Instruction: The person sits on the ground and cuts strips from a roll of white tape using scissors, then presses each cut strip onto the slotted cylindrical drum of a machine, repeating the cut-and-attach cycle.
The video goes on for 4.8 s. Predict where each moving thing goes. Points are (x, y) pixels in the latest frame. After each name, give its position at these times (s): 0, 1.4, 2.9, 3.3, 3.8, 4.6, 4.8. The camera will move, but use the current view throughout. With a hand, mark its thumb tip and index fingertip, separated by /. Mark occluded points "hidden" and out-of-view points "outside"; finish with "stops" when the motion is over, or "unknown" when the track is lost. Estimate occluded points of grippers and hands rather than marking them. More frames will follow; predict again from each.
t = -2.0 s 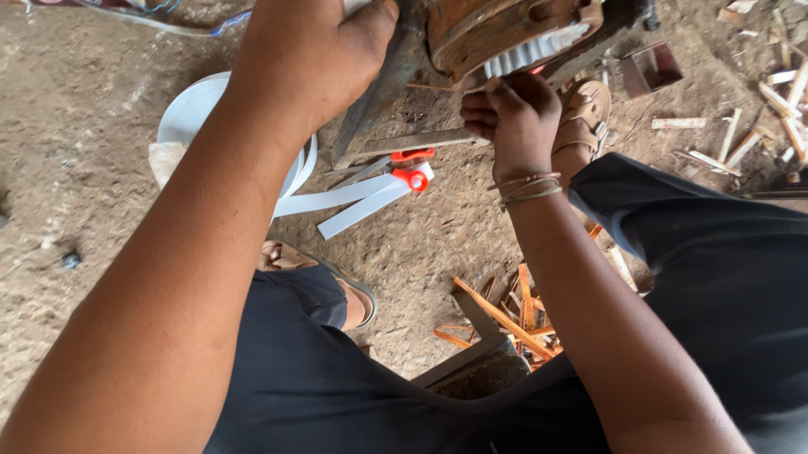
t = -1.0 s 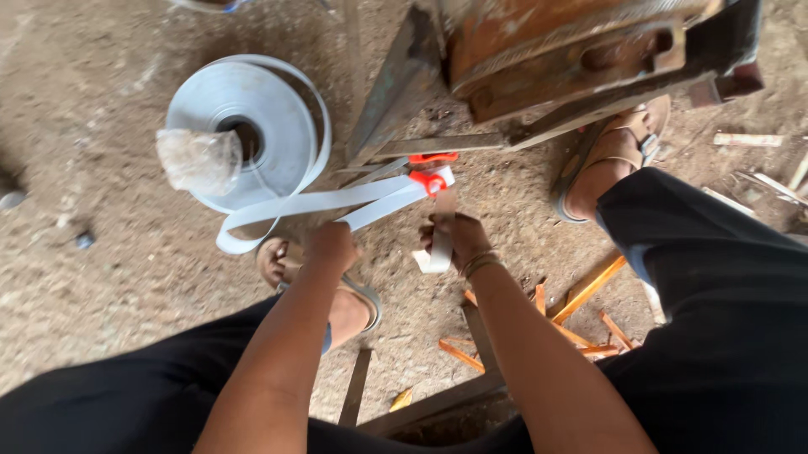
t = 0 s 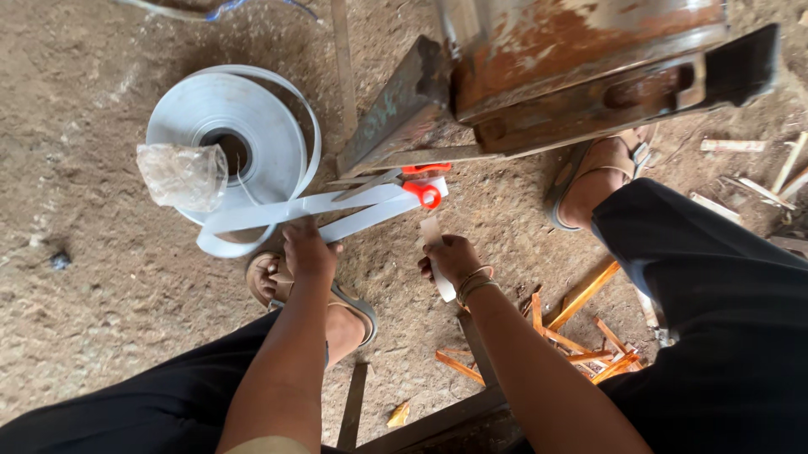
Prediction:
stained off-white strip: (437, 256) (433, 266) (462, 171) (569, 254) (626, 250) (518, 264) (515, 246)
clean white tape strip: (366, 218) (374, 220) (406, 270) outside (664, 325) (462, 240) hidden
left hand: (342, 241)/(312, 209) (340, 241)/(334, 224) (430, 249)/(424, 227) (467, 363)/(491, 318) (591, 310)/(598, 251) (573, 241)/(620, 250) (604, 236)/(647, 246)
right hand: (419, 241)/(417, 243) (417, 254)/(416, 252) (444, 165)/(437, 162) (562, 245)/(520, 229) (655, 266)/(648, 214) (573, 281)/(530, 253) (552, 293)/(519, 259)

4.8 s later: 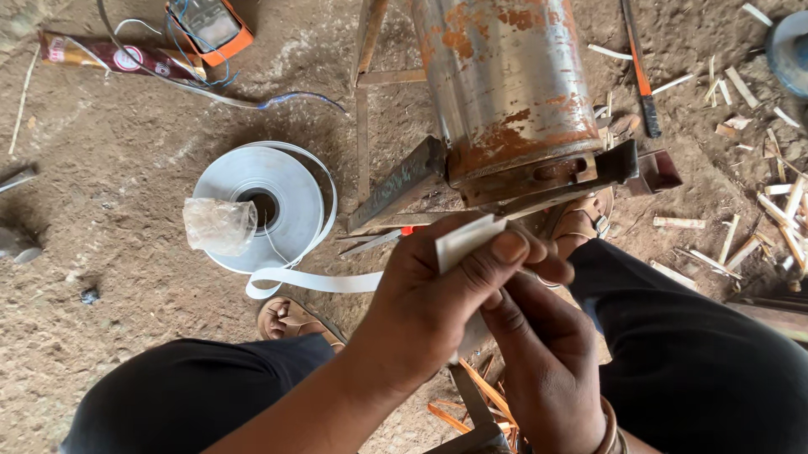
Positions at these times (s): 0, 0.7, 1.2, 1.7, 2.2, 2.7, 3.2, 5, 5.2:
stained off-white strip: (467, 259) (485, 295) (486, 280) (510, 299) (498, 304) (496, 285) (436, 266) (331, 234) (317, 246)
clean white tape strip: hidden hidden hidden hidden hidden hidden hidden (425, 398) (407, 414)
left hand: (505, 238)/(536, 251) (506, 276)/(541, 293) (511, 294)/(545, 318) (546, 321)/(566, 347) (538, 325)/(555, 350) (529, 300)/(559, 333) (434, 196)/(483, 228) unknown
right hand: (495, 298)/(474, 278) (548, 339)/(540, 246) (532, 370)/(533, 261) (519, 367)/(520, 253) (502, 369)/(517, 258) (593, 379)/(520, 246) (457, 346)/(431, 306) (421, 375)/(402, 378) (410, 387)/(391, 386)

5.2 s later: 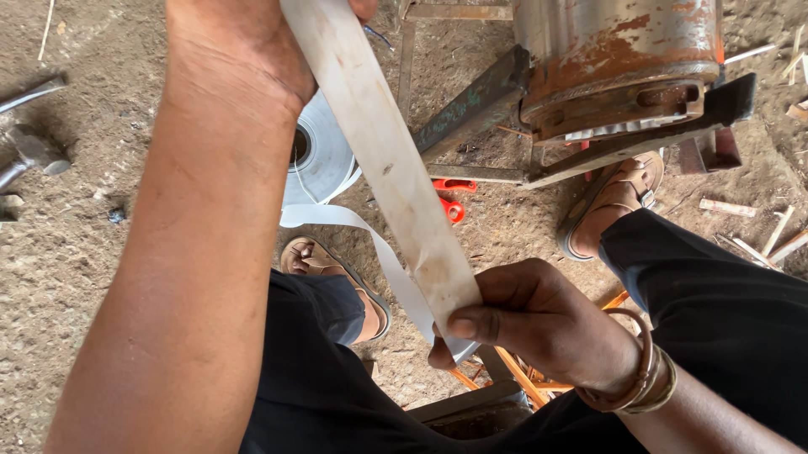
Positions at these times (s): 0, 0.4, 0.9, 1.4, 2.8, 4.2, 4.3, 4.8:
red-handled scissors: (451, 198) (451, 198) (451, 198) (451, 198) (472, 322) (446, 249) (444, 247) (444, 254)
stained off-white strip: (383, 166) (378, 168) (437, 193) (412, 200) (343, 30) (326, 174) (323, 176) (322, 181)
clean white tape strip: (462, 349) (455, 341) (490, 282) (473, 272) (402, 119) (332, 144) stops
left hand: outside outside (385, 157)/(393, 226) (445, 240)/(445, 234) (377, 77)/(375, 91) (401, 179)/(400, 167) stops
right hand: (462, 327)/(438, 326) (453, 321)/(432, 318) (481, 257)/(464, 264) (456, 255)/(451, 258) (485, 380)/(486, 364) (490, 353)/(414, 296) (489, 352)/(414, 299) (482, 361)/(420, 304)

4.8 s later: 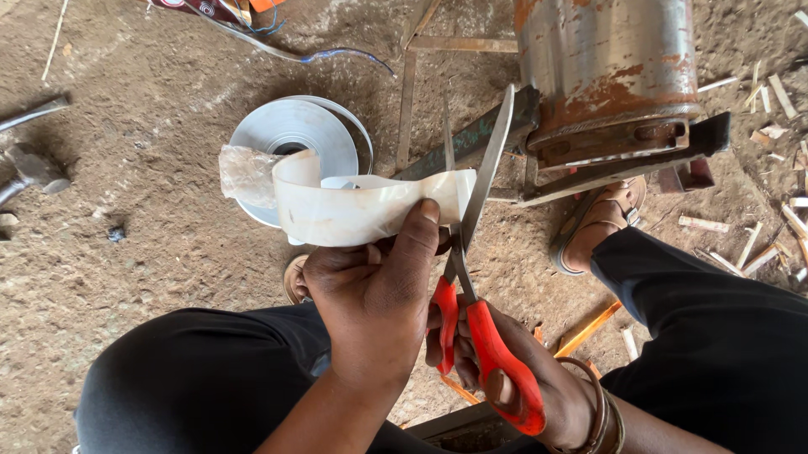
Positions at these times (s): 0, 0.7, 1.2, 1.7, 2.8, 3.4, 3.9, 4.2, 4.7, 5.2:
red-handled scissors: (463, 277) (460, 276) (457, 281) (455, 289) (454, 316) (465, 263) stops
stained off-white strip: (353, 212) (348, 213) (343, 216) (342, 219) (371, 170) (419, 182) (440, 202) (390, 173) (420, 113) (388, 126)
clean white tape strip: (366, 182) (358, 181) (355, 184) (358, 186) hidden (460, 241) (535, 217) (551, 252) (482, 192) (484, 204)
left hand: (425, 214)/(425, 203) (421, 213)/(421, 202) (422, 212)/(418, 201) (419, 220)/(412, 203) (420, 192)/(417, 185) (437, 242)/(437, 234) (433, 246)/(439, 235) (424, 207)/(426, 194) (468, 211)/(465, 159) (440, 192)/(437, 168)
right hand: (505, 377)/(435, 324) (498, 383)/(433, 322) (486, 388)/(430, 334) (475, 402)/(430, 340) (437, 339)/(463, 334) (444, 206)/(432, 210) (548, 210)/(532, 199) (531, 249)/(532, 222) (533, 236)/(536, 180) (510, 262)/(538, 179)

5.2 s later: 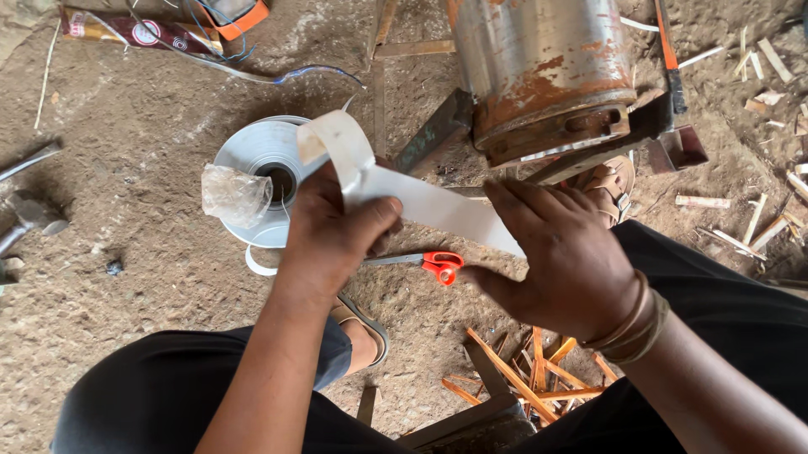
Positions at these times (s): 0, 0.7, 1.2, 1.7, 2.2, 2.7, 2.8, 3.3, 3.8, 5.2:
stained off-white strip: (338, 143) (427, 174) (448, 193) (418, 195) (435, 202) (435, 212) (433, 208) (455, 206) (462, 215) (483, 224)
clean white tape strip: (442, 211) (472, 263) (524, 265) (505, 259) (515, 276) (510, 285) (495, 269) (490, 303) (489, 298) (547, 285)
left hand: (398, 203)/(395, 178) (447, 266)/(456, 220) (473, 265)/(469, 251) (495, 270)/(487, 228) (508, 280)/(502, 268) (486, 286)/(482, 266) (477, 267)/(473, 251) (489, 236)/(492, 253) (499, 233)/(508, 241) (526, 241)/(526, 233)
right hand: (472, 266)/(489, 181) (467, 291)/(468, 230) (501, 286)/(495, 266) (521, 288)/(504, 257) (541, 305)/(535, 279) (520, 307)/(516, 287) (518, 280)/(515, 265) (518, 152)/(512, 151) (513, 150)/(513, 148) (517, 165)/(518, 167)

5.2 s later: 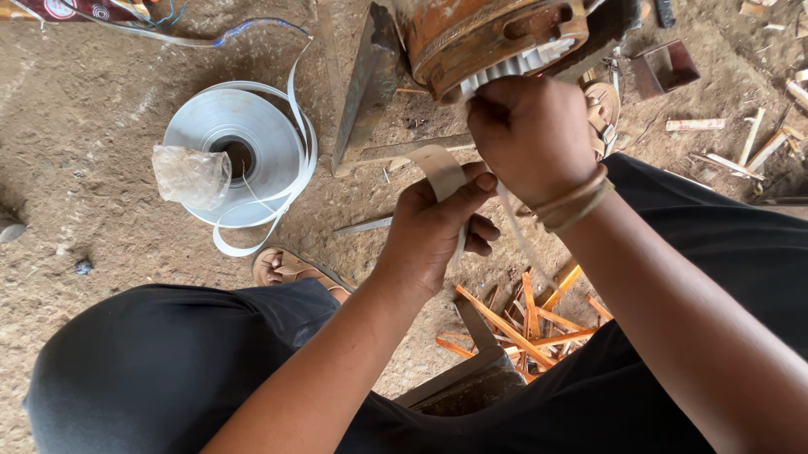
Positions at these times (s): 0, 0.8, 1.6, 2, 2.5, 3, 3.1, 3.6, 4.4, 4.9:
stained off-white strip: (441, 169) (414, 162) (409, 157) (411, 158) (411, 160) (414, 158) (414, 160) (409, 161) (416, 162) (418, 161)
clean white tape strip: (515, 227) (505, 245) (510, 224) (501, 204) (479, 110) (473, 96) (476, 100) (491, 118) hidden hidden
left hand: (486, 182)/(490, 174) (450, 176)/(461, 172) (448, 176)/(460, 174) (451, 178)/(462, 175) (449, 180)/(462, 176) (450, 180)/(464, 175) (450, 181)/(464, 177) (445, 183)/(458, 179) (453, 188)/(465, 185) (458, 185)/(468, 185)
right hand: (470, 97)/(472, 100) (463, 102)/(466, 102) (472, 94)/(475, 104) (471, 95)/(478, 112) (470, 109)/(480, 112) (481, 99)/(479, 110) (480, 89)/(483, 112) (473, 102)/(477, 109) (468, 76)/(460, 80) (481, 83)/(480, 93)

